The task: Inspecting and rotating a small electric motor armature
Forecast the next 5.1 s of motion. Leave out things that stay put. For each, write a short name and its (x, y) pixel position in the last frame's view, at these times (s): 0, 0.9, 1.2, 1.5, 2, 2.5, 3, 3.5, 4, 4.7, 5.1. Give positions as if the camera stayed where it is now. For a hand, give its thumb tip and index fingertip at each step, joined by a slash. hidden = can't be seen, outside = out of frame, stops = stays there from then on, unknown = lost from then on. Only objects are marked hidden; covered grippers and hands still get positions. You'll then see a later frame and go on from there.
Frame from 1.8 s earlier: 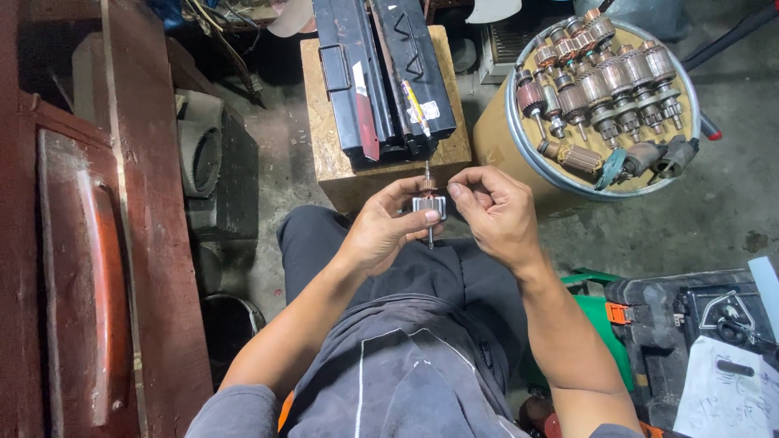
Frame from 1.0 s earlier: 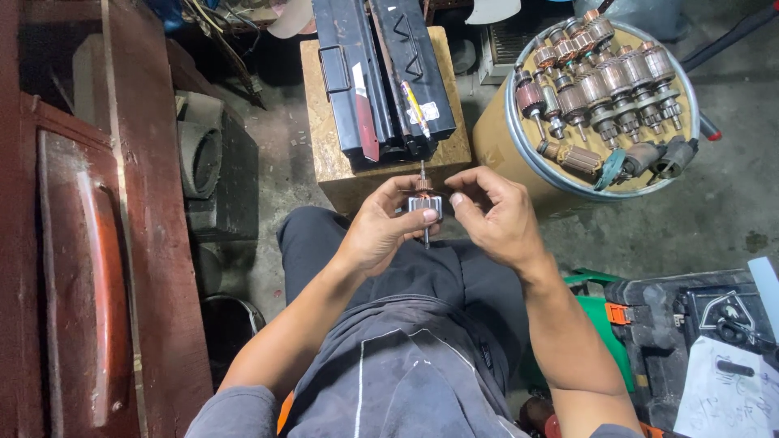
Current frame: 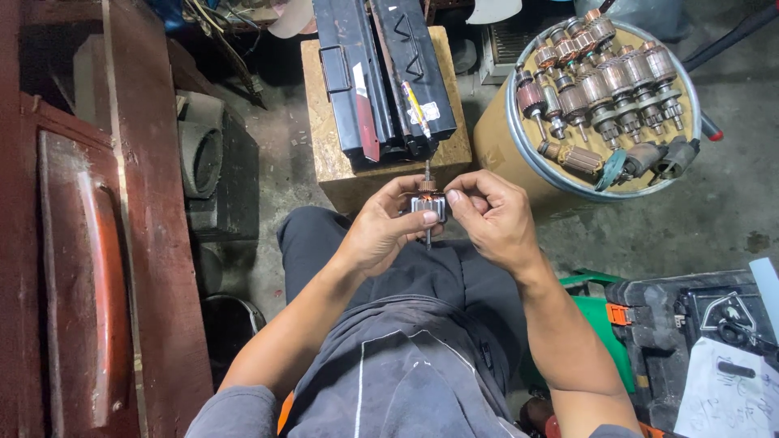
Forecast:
small copper-wound motor armature: (428, 208) (430, 208) (430, 208) (427, 207) (433, 205) (432, 200) (433, 199) (435, 199) (432, 194) stops
left hand: (439, 217)/(431, 180) (430, 217)/(431, 177) (437, 218)/(433, 175) (437, 220)/(429, 179) (429, 206)/(445, 185) (417, 194)/(439, 198) (420, 197)/(437, 193) (426, 199)/(432, 191) (421, 190)/(429, 189) stops
right hand: (453, 193)/(450, 191) (459, 197)/(454, 194) (453, 197)/(450, 194) (449, 202)/(446, 197) (448, 191)/(442, 188) (444, 179)/(439, 175) (442, 180)/(439, 177) (447, 178)/(443, 176) (450, 185)/(446, 174) stops

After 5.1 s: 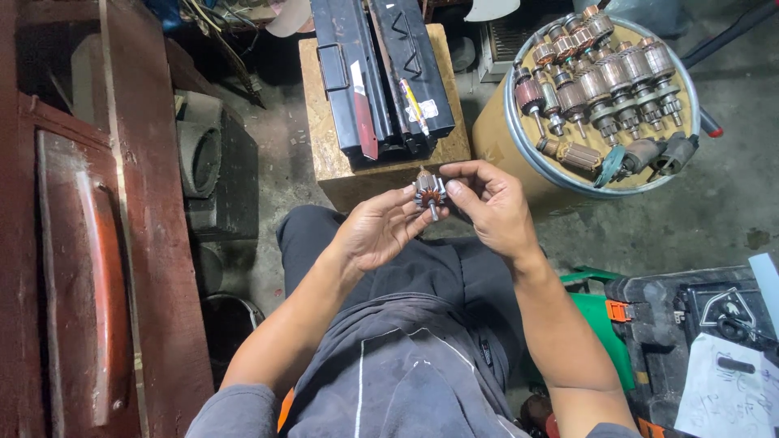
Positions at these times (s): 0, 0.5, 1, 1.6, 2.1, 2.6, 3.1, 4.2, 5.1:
left hand: (414, 188)/(431, 188) (419, 190)/(422, 187) (419, 189)/(414, 189) (418, 185)/(423, 187) (414, 190)/(432, 188) stops
right hand: (446, 185)/(442, 169) (449, 184)/(444, 171) (442, 183)/(439, 168) (448, 180)/(444, 169) (442, 189)/(440, 167) (440, 196)/(444, 171) stops

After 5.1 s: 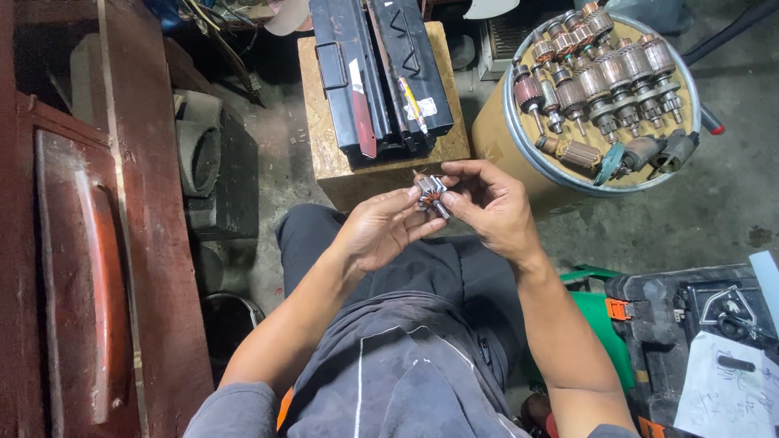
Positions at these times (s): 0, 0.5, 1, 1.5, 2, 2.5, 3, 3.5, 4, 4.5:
small copper-wound motor armature: (430, 192) (429, 194) (429, 194) (429, 193) (429, 193) (430, 191) (427, 191) (428, 193) (425, 202) (420, 208)
left hand: (420, 189)/(431, 190) (419, 193)/(426, 189) (418, 193)/(427, 187) (420, 193)/(429, 187) (419, 193)/(429, 188) (419, 189)/(430, 190) (416, 184)/(425, 191) (418, 185)/(424, 190) (428, 202)/(424, 185) (437, 217)/(417, 189)
right hand: (442, 198)/(446, 168) (439, 201)/(442, 173) (436, 200)/(441, 175) (442, 197)/(444, 174) (444, 195)/(445, 172) (444, 196)/(446, 172) (441, 196)/(447, 171) (442, 199)/(445, 171) (445, 193)/(446, 176) (441, 198)/(439, 191)

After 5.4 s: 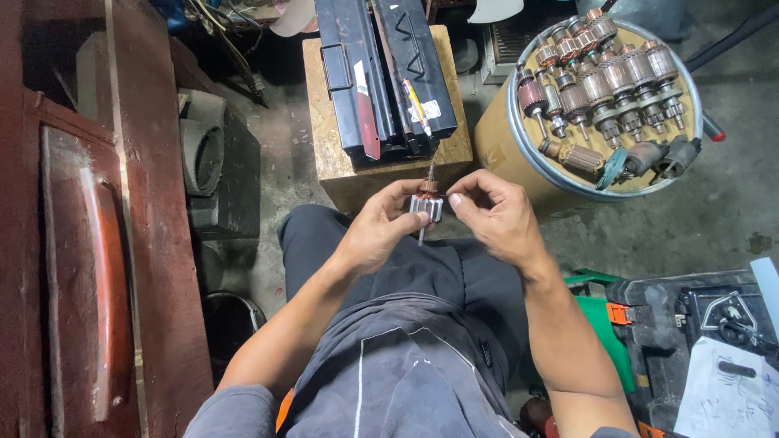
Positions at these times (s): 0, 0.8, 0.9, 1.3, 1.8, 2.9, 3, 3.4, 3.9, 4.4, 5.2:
small copper-wound motor armature: (426, 208) (428, 208) (430, 209) (421, 209) (424, 205) (408, 187) (409, 190) (412, 203) (423, 206) (437, 212) (418, 187)
left hand: (430, 219)/(431, 183) (429, 214)/(428, 184) (436, 220)/(434, 187) (437, 222)/(422, 188) (431, 218)/(428, 178) (401, 194)/(408, 161) (401, 197)/(410, 162) (407, 208)/(415, 175) (420, 208)/(431, 176) (448, 230)/(453, 184) (419, 198)/(413, 161)
right hand: (454, 198)/(452, 195) (451, 194)/(450, 190) (455, 193)/(451, 190) (448, 204)/(448, 198) (456, 193)/(453, 192) (485, 202)/(481, 194) (493, 197)/(491, 190) (526, 190)/(525, 182) (538, 206)/(536, 185) (438, 232)/(437, 203) (459, 216)/(456, 215)

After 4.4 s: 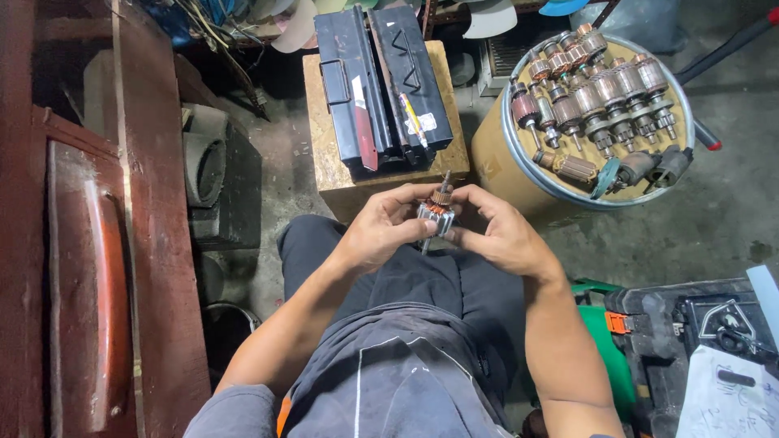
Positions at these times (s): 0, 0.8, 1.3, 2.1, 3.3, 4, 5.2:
small copper-wound motor armature: (436, 215) (418, 191) (416, 200) (416, 181) (411, 181) (403, 178) (422, 189)
left hand: (447, 233)/(452, 188) (418, 201)/(413, 165) (419, 214)/(421, 171) (424, 192)/(412, 152) (419, 193)/(407, 156) (411, 187)/(403, 151) (430, 208)/(427, 163)
right hand: (437, 235)/(436, 207) (457, 219)/(454, 218) (525, 193)/(520, 190) (585, 211)/(581, 206) (449, 205)/(445, 200) (548, 188)/(544, 185) (492, 210)/(498, 169)

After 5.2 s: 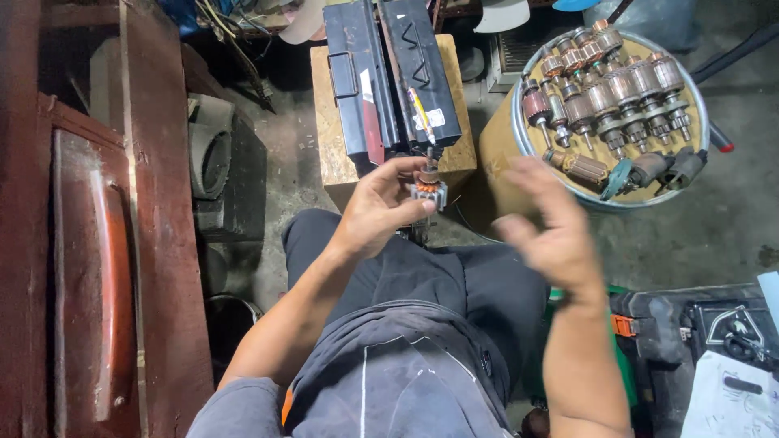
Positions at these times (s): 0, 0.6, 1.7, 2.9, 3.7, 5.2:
small copper-wound motor armature: (427, 193) (407, 188) (376, 170) (433, 207) (406, 190) (406, 186)
left hand: (435, 212)/(432, 167) (405, 196)/(405, 155) (370, 172)/(374, 143) (432, 215)/(438, 171) (410, 201)/(407, 160) (412, 201)/(404, 159)
right hand: (498, 215)/(505, 174) (514, 201)/(502, 199) (686, 182)/(676, 183) (464, 216)/(455, 204) (595, 190)/(591, 186) (659, 210)/(674, 174)

